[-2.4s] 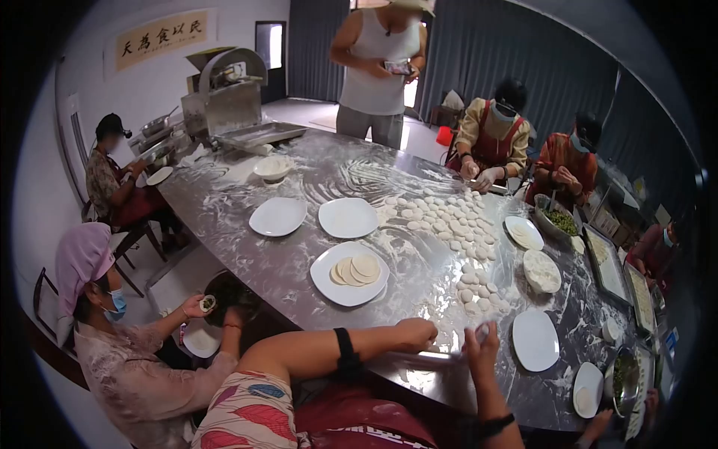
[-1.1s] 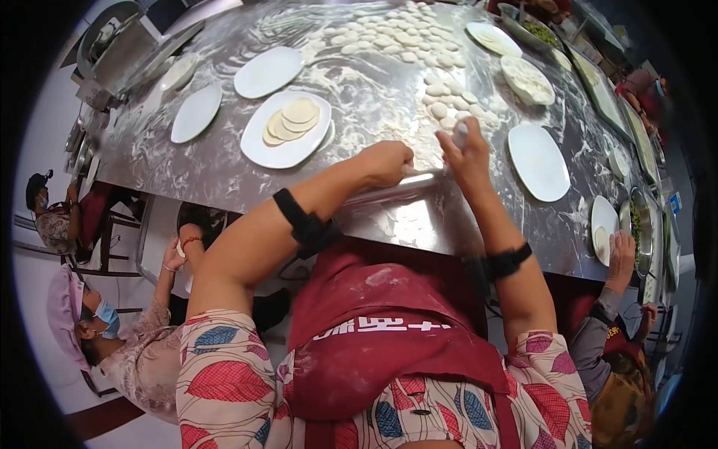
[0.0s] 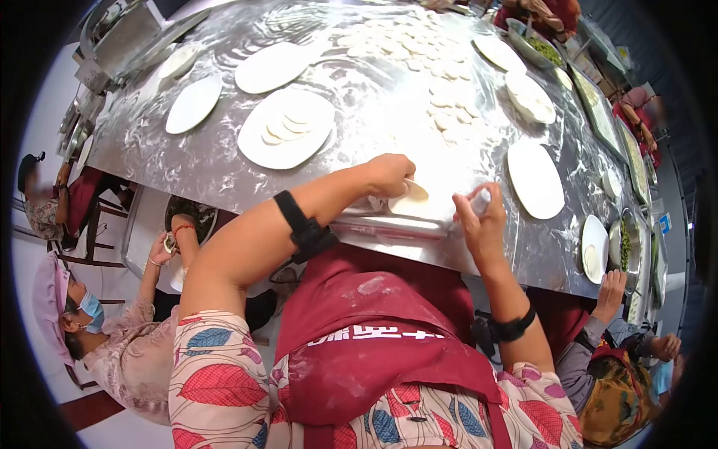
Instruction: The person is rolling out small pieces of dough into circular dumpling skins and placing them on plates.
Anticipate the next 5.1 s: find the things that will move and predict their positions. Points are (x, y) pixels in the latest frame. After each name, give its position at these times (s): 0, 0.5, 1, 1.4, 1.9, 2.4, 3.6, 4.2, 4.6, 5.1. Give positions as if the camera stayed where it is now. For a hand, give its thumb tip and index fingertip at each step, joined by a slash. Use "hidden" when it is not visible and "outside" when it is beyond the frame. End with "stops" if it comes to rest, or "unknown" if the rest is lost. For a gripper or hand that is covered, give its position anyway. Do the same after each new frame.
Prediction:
steel rolling pin with upright handle: (393, 226) (392, 220) (394, 207) (393, 213) (377, 228) (382, 225) (397, 221) (391, 212) (389, 210) (390, 218)
round dumpling dough piece: (409, 196) (407, 194) (411, 190) (407, 193) (393, 180) hidden (301, 136) stops
left hand: (404, 187)/(403, 184) (402, 190)/(404, 183) (407, 189)/(405, 183) (397, 186)/(402, 181) (385, 182)/(389, 177) (380, 109)/(390, 91) (412, 186)/(415, 179) (401, 193)/(402, 185) (399, 194)/(400, 187) (397, 196)/(398, 190)
right hand: (457, 194)/(474, 191) (456, 187)/(473, 184) (451, 165)/(469, 164) (453, 178)/(471, 177) (457, 211)/(472, 210) (456, 204)/(472, 199) (470, 187)/(476, 189) (454, 176)/(464, 181) (451, 168)/(462, 173) (457, 183)/(469, 190)

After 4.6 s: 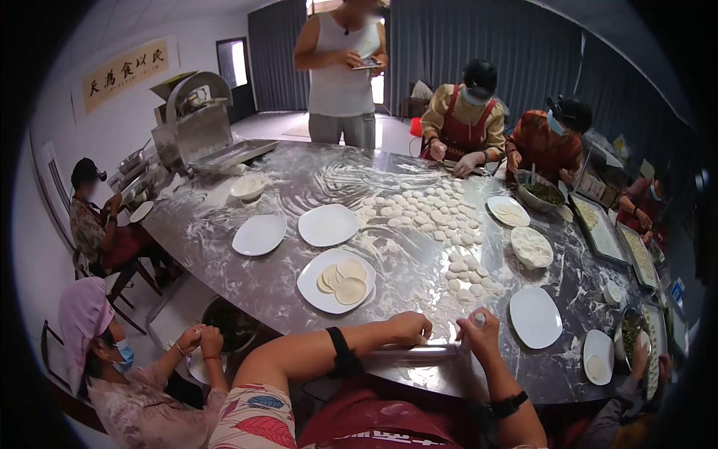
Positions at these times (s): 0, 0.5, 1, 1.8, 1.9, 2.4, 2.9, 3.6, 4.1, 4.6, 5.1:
steel rolling pin with upright handle: (413, 352) (413, 358) (410, 362) (414, 351) (415, 361) (413, 368) (415, 358) (417, 360) (417, 356) stops
round dumpling dough piece: (421, 341) (419, 347) (418, 349) (427, 341) (422, 348) (419, 349) (396, 332) stops
left hand: (421, 342)/(422, 337) (420, 343)/(421, 339) (416, 343)/(417, 336) (428, 341)/(422, 338) (420, 344)/(420, 340) (419, 345)/(420, 337) (396, 331)/(395, 326) stops
right hand: (460, 321)/(469, 324) (464, 332)/(473, 336) (464, 343)/(475, 345) (459, 321)/(471, 321) (462, 343)/(476, 342) (462, 363)/(474, 358) (463, 348)/(473, 342) (463, 349)/(472, 344) (463, 347)/(471, 342) stops

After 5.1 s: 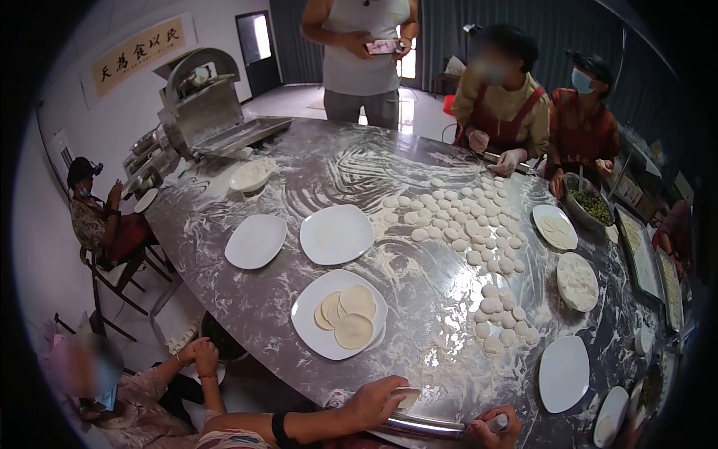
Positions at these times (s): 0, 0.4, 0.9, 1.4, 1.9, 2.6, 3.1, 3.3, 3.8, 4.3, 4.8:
round dumpling dough piece: (406, 397) (406, 395) (407, 394) (406, 394) (406, 393) (406, 393) (407, 393) (407, 393) (408, 391) (407, 387) (445, 394)
left hand: (402, 397)/(406, 385) (402, 396)/(406, 385) (403, 395)/(407, 382) (403, 395)/(405, 383) (403, 394)/(405, 381) (402, 394)/(405, 381) (403, 394)/(405, 381) (403, 394)/(405, 380) (405, 391)/(407, 378) (405, 388)/(406, 375) (441, 397)/(443, 386)

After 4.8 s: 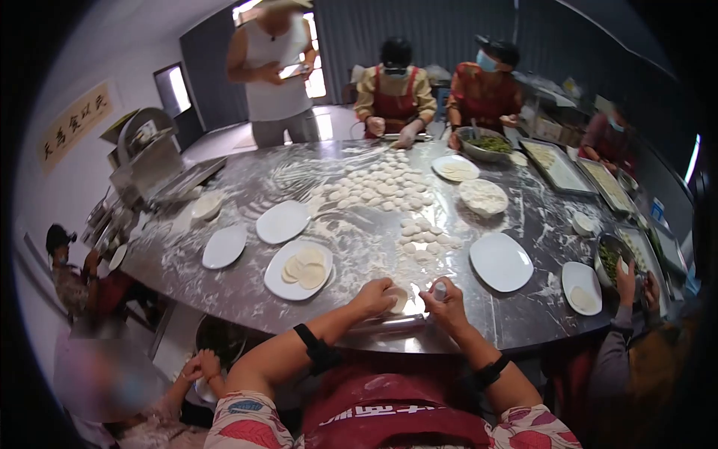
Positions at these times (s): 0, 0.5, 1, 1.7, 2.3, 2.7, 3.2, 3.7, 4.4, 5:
round dumpling dough piece: (396, 299) (390, 304) (388, 301) (387, 306) (383, 314) (381, 312) (387, 282) (398, 302) (387, 308) (392, 304)
left hand: (393, 300)/(393, 293) (392, 295)/(387, 294) (388, 299)/(387, 299) (393, 304)/(391, 300) (388, 307)/(387, 303) (388, 307)/(389, 303) (390, 277)/(386, 273) (400, 301)/(389, 298) (382, 305)/(385, 302) (390, 300)/(388, 298)
right hand: (420, 293)/(431, 294) (424, 300)/(432, 299) (417, 281)/(427, 283) (418, 281)/(428, 281) (423, 298)/(436, 299) (426, 304)/(437, 305) (427, 310)/(437, 310) (424, 308)/(433, 303) (421, 292)/(431, 294) (410, 271)/(421, 271)

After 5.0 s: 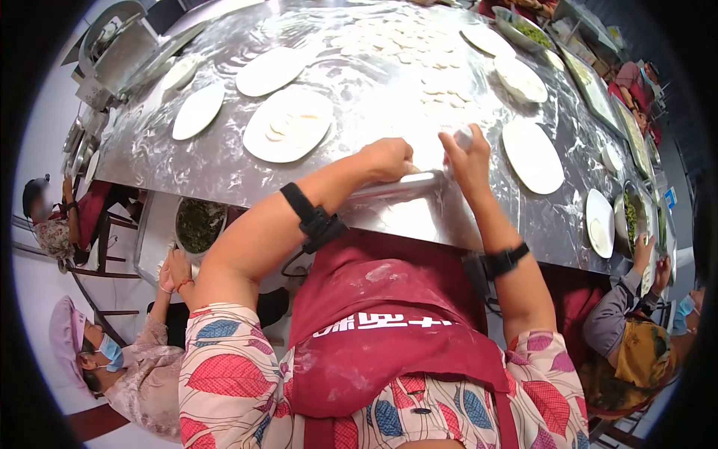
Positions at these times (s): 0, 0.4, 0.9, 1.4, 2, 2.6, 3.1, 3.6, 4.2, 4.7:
steel rolling pin with upright handle: (390, 186) (393, 201) (393, 195) (395, 193) (388, 178) (377, 214) (391, 208) (396, 208) (395, 208) (400, 197)
round dumpling dough piece: (413, 175) (412, 181) (412, 180) (416, 177) (406, 177) (307, 132) (284, 135) stops
left hand: (406, 168)/(403, 165) (404, 176)/(404, 173) (406, 177)/(405, 175) (410, 174)/(406, 167) (413, 165)/(403, 162) (299, 119)/(299, 112) (430, 114)/(439, 103) (451, 129)/(457, 114) (411, 180)/(410, 174) (408, 183)/(407, 178)
right hand: (441, 135)/(455, 138) (453, 162)/(464, 166) (451, 156)/(462, 160) (448, 149)/(462, 154) (440, 130)/(451, 132) (457, 190)/(468, 193) (458, 186)/(471, 189) (454, 186)/(469, 189) (461, 173)/(467, 179) (451, 158)/(459, 167)

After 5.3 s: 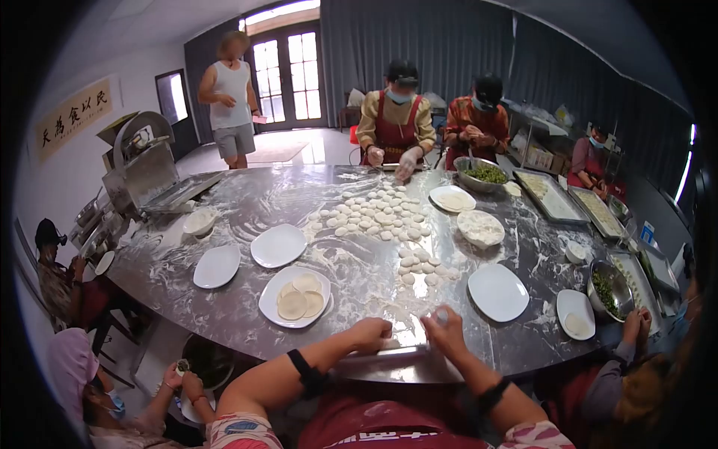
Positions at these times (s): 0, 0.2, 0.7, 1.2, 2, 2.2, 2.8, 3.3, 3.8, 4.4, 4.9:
steel rolling pin with upright handle: (384, 355) (383, 352) (383, 361) (381, 363) (383, 360) (383, 348) (384, 345) (387, 348) (387, 355) (366, 360) (378, 357)
round dumpling dough piece: (389, 343) (393, 339) (390, 344) (391, 345) (393, 342) (398, 335) (403, 333) (400, 335) (404, 338) (285, 291) (285, 291)
left hand: (385, 341)/(385, 337) (392, 341)/(391, 337) (388, 339)/(382, 335) (381, 340)/(381, 341) (391, 336)/(389, 332) (394, 335)/(391, 332) (401, 331)/(397, 328) (394, 333)/(395, 330) (396, 341)/(394, 333) (284, 268)/(277, 259) (403, 279)/(404, 274)
right hand: (422, 318)/(431, 322) (419, 312)/(428, 315) (425, 331)/(434, 334) (426, 327)/(434, 330) (427, 326)/(436, 329) (418, 307)/(427, 311) (415, 303)/(424, 307) (419, 311)/(429, 314) (429, 318)/(437, 319) (422, 333)/(431, 334) (422, 336)/(431, 336)

